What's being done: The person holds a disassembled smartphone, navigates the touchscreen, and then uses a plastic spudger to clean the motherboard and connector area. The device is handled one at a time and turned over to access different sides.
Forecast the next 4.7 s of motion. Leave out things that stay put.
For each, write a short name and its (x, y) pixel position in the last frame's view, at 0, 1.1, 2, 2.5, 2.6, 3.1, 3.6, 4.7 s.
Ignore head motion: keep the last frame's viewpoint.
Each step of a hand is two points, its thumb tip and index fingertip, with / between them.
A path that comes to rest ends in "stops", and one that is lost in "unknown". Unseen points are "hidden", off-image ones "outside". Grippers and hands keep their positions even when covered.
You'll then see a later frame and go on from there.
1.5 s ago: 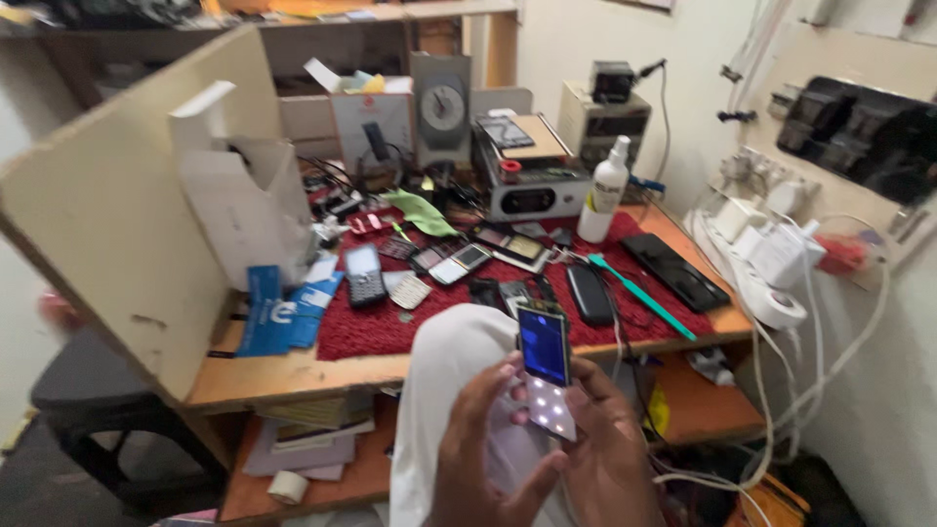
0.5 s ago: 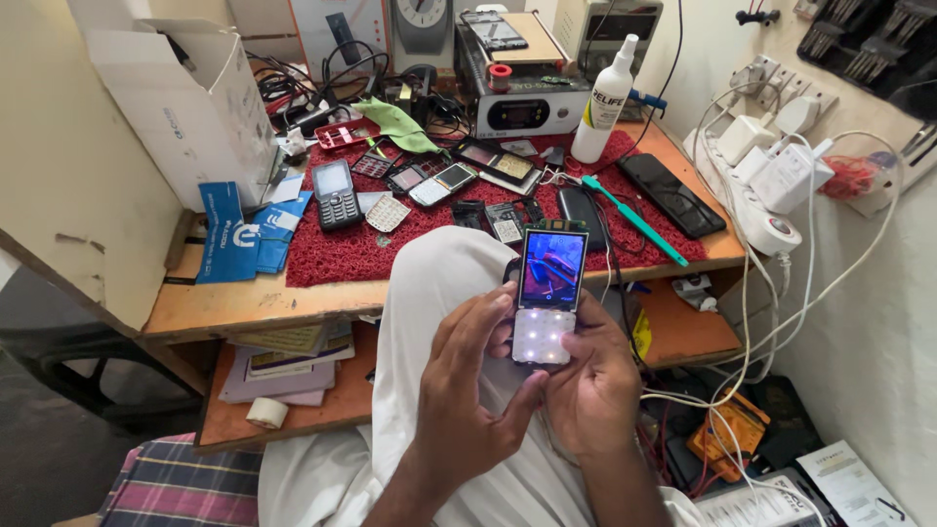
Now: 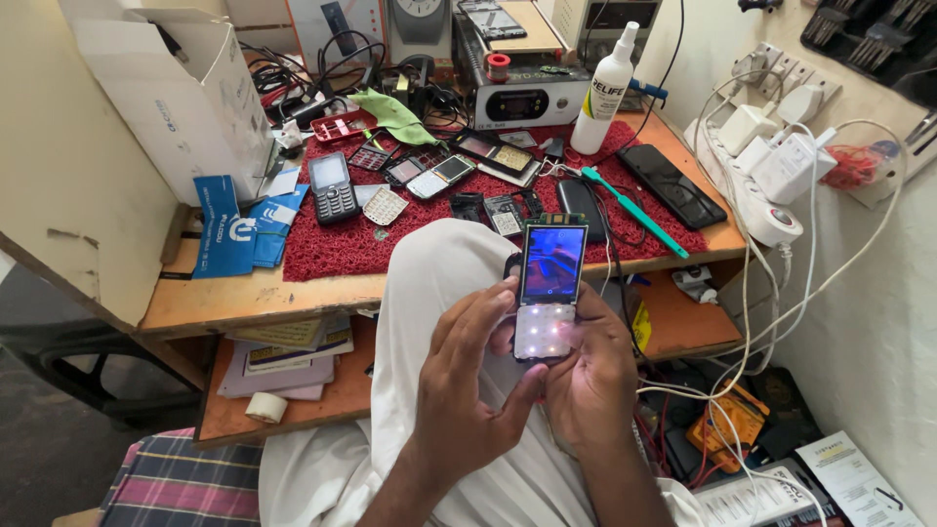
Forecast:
left hand: (542, 365)/(505, 295) (542, 365)/(507, 298) (540, 364)/(523, 315) (539, 365)/(523, 317) (539, 363)/(523, 317) (537, 365)/(523, 322) (536, 364)/(522, 314) (530, 366)/(524, 332)
right hand: (566, 326)/(531, 282) (565, 328)/(533, 284) (568, 329)/(543, 282) (568, 329)/(542, 285) (568, 329)/(542, 285) (569, 328)/(542, 288) (567, 328)/(541, 289) (545, 324)/(540, 291)

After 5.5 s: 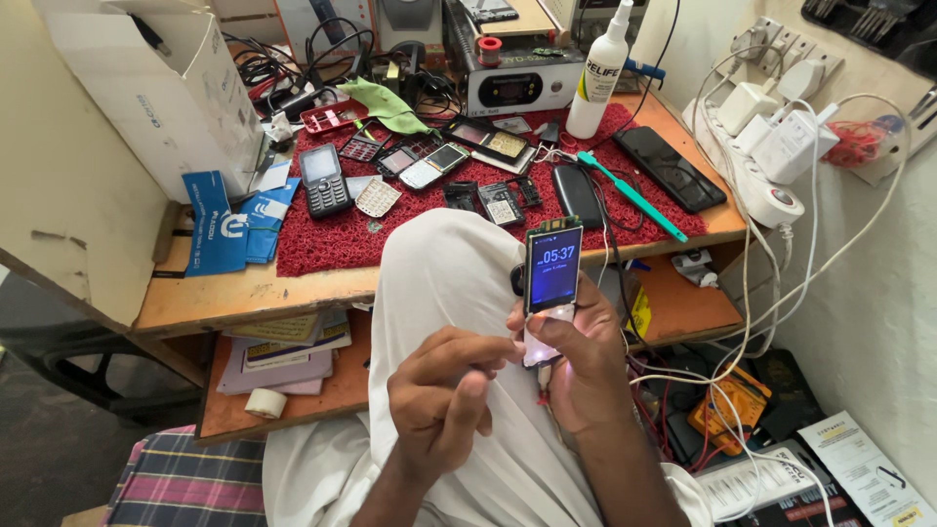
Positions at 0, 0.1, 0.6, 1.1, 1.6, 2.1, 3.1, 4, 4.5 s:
disassembled phone with lit screen: (552, 293) (552, 293) (553, 293) (551, 289) (546, 289) (539, 285) (556, 298) (499, 323) (505, 312)
left hand: (482, 372)/(481, 421) (475, 369)/(476, 423) (460, 399)/(466, 437) (471, 390)/(472, 436) (474, 384)/(472, 432) (477, 382)/(474, 432) (505, 357)/(517, 371) (491, 355)/(480, 288) (495, 358)/(487, 303)
right hand: (534, 321)/(535, 285) (535, 320)/(536, 284) (534, 322)/(534, 289) (543, 317)/(531, 284) (571, 322)/(531, 278) (565, 316)/(527, 275) (601, 315)/(548, 285) (498, 377)/(535, 290) (506, 374)/(522, 316)

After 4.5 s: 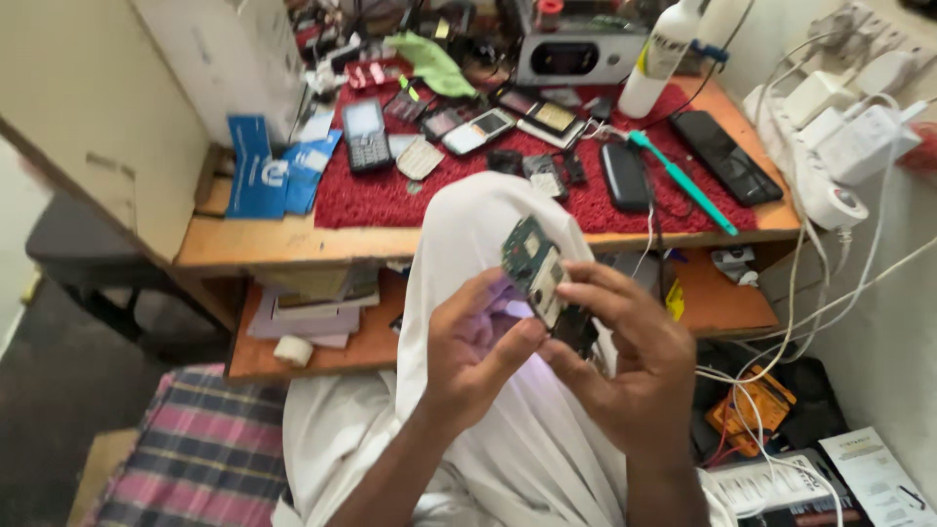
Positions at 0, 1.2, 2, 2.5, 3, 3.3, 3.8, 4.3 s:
disassembled phone with lit screen: (548, 285) (446, 234) (494, 125) (609, 48) outside (836, 27) (698, 215) (697, 233)
left hand: (533, 331)/(528, 275) (425, 271)/(405, 227) (439, 177)/(439, 136) (521, 87)/(538, 50) outside (670, 18)/outside (680, 285)/(645, 190) (733, 286)/(658, 206)
right hand: (544, 348)/(566, 291) (498, 325)/(505, 225) (597, 332)/(621, 222) (689, 341)/(708, 233) (772, 358)/(791, 236) (790, 375)/(816, 244) (804, 393)/(824, 249) (707, 329)/(716, 238)

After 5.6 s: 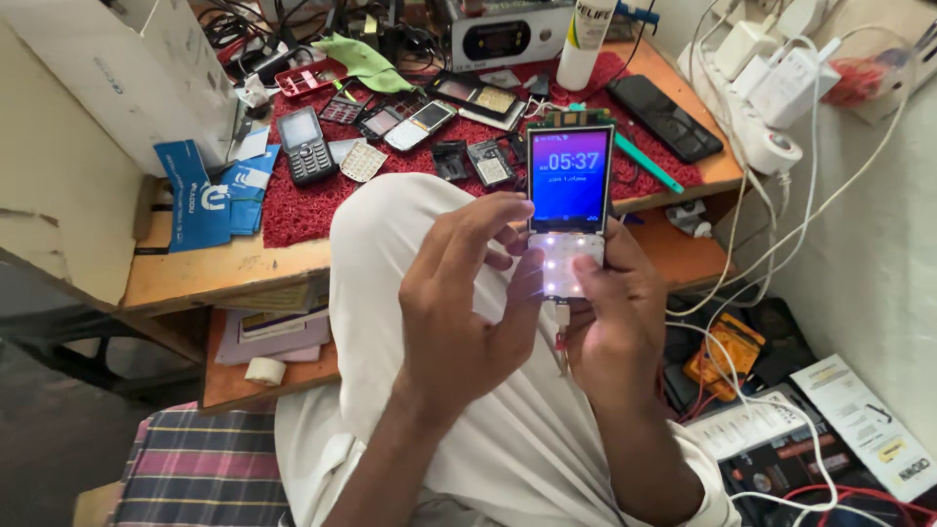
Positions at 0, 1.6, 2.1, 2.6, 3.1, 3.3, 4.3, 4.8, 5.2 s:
disassembled phone with lit screen: (568, 212) (545, 220) (581, 208) (542, 239) (550, 217) (536, 229) (534, 237) stops
right hand: (585, 259)/(563, 214) (562, 268)/(546, 241) (590, 266)/(577, 233) (564, 303)/(545, 272) (587, 274)/(539, 246) (573, 284)/(529, 247) (559, 282)/(528, 252) stops

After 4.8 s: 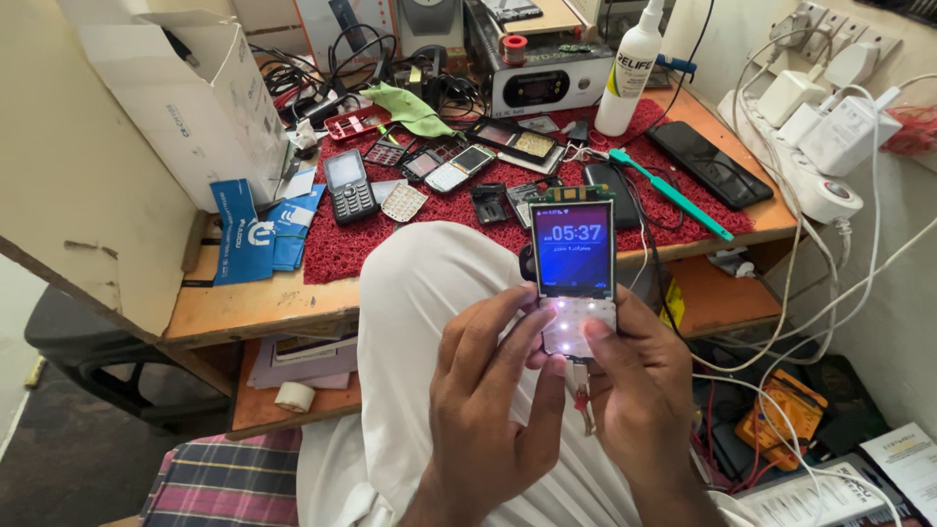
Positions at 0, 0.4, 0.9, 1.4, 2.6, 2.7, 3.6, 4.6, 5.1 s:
disassembled phone with lit screen: (575, 277) (576, 278) (579, 277) (581, 277) (582, 278) (583, 279) (586, 283) (602, 289) (603, 287)
left hand: (553, 361)/(544, 311) (553, 361)/(546, 309) (555, 360)/(548, 309) (556, 363)/(548, 312) (562, 364)/(555, 311) (564, 364)/(553, 312) (571, 368)/(561, 316) (578, 379)/(573, 341) (578, 376)/(573, 339)
right hand: (598, 324)/(566, 288) (598, 324)/(569, 286) (599, 321)/(572, 292) (608, 316)/(576, 289) (608, 317)/(578, 292) (606, 309)/(576, 287) (590, 329)/(575, 293) (600, 325)/(590, 305) (601, 323)/(590, 304)

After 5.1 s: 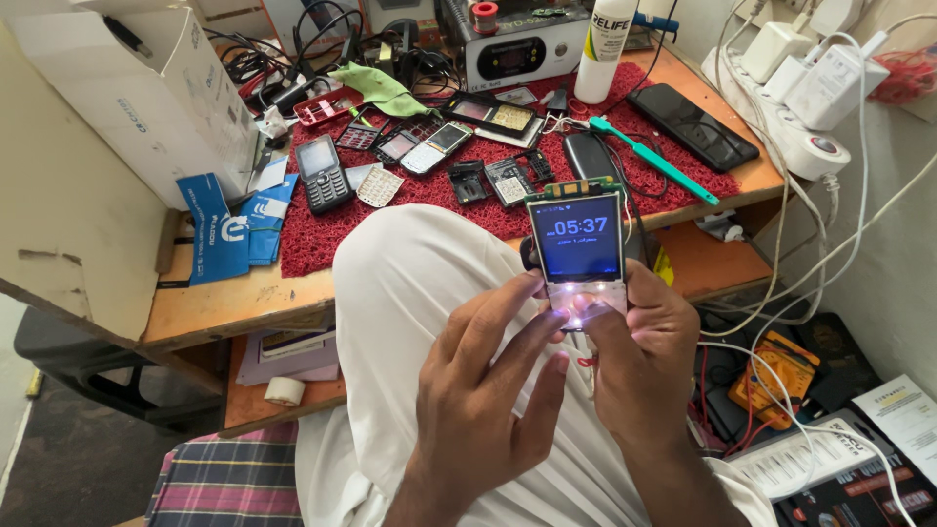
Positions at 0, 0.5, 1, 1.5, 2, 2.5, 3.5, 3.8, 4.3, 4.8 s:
disassembled phone with lit screen: (581, 261) (582, 259) (581, 261) (581, 261) (583, 258) (597, 264) stops
right hand: (581, 299)/(570, 279) (581, 297)/(571, 275) (582, 301)/(568, 272) (580, 304)/(567, 270) (571, 302)/(567, 272) (580, 303)/(581, 265) (593, 305)/(575, 271) (595, 305)/(575, 267) (594, 300)/(587, 268) (591, 301)/(579, 268)

